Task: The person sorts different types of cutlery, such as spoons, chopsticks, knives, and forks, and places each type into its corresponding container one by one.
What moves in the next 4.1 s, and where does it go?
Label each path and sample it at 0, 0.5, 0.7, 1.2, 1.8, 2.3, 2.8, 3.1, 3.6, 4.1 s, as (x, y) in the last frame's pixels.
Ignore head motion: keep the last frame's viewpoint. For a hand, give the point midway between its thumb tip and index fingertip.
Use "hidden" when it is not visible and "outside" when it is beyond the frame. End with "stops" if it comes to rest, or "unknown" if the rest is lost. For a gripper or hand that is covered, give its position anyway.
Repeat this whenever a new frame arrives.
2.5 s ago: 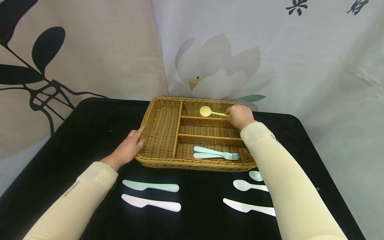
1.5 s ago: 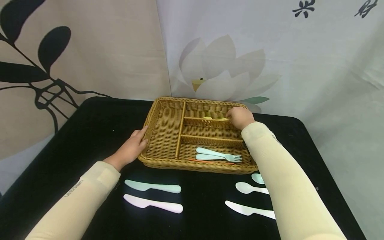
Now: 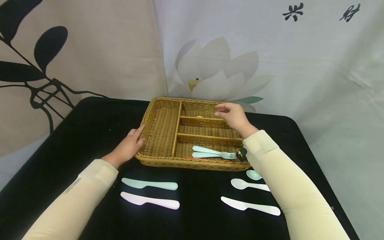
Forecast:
right hand: (211, 111) (203, 129) (205, 137) (224, 153) (240, 165) (252, 177) (257, 184) (259, 186) stops

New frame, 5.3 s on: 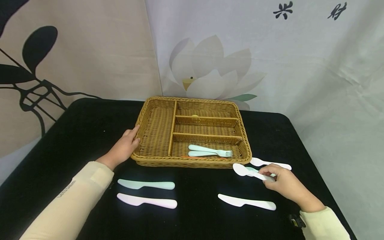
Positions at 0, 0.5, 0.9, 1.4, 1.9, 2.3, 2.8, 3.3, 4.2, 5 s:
white spoon: (254, 174) (252, 153) (246, 137) (234, 122) (223, 114) (217, 113) (215, 112) (211, 114) (208, 116) (212, 116)
right hand: (258, 178) (257, 158) (251, 142) (241, 127) (230, 118) (223, 117) (221, 115) (217, 116) (215, 116) (219, 110)

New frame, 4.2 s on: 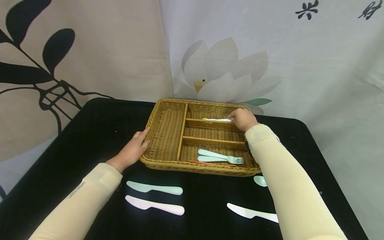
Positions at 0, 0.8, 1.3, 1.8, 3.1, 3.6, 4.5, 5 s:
mint green spoon: (261, 181) (261, 181) (261, 181) (261, 181) (261, 181) (285, 196) (288, 196) (291, 185)
right hand: (226, 120) (231, 115) (243, 120) (259, 137) (278, 180) (280, 185) (279, 187) (279, 175)

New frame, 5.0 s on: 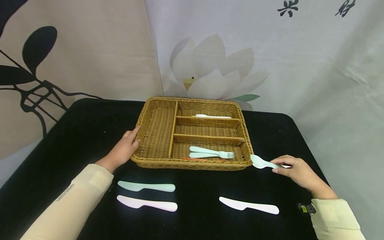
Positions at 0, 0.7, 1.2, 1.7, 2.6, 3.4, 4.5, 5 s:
mint green spoon: (269, 165) (253, 137) (241, 119) (228, 111) (218, 111) (212, 115) (211, 116) (208, 116)
right hand: (267, 167) (256, 141) (245, 124) (233, 114) (223, 114) (218, 116) (216, 115) (221, 112)

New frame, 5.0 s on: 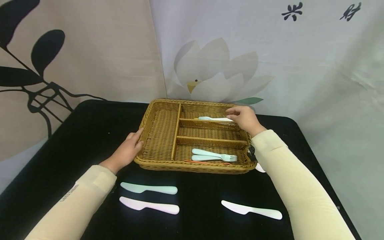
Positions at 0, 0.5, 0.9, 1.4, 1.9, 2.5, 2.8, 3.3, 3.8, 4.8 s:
pale pink spoon: (260, 168) (260, 168) (260, 168) (260, 168) (260, 168) (260, 168) (260, 168) (279, 173) (276, 169) (281, 148)
right hand: (224, 114) (241, 118) (254, 127) (266, 143) (273, 155) (276, 167) (276, 170) (275, 173) (276, 171) (279, 152)

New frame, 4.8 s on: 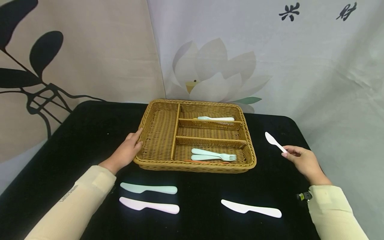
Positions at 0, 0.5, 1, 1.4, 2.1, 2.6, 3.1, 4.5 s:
pale pink spoon: (278, 145) (271, 135) (257, 125) (246, 119) (224, 111) (214, 112) (212, 114) (211, 119)
right hand: (278, 151) (272, 141) (258, 131) (248, 124) (227, 114) (217, 115) (216, 116) (214, 117)

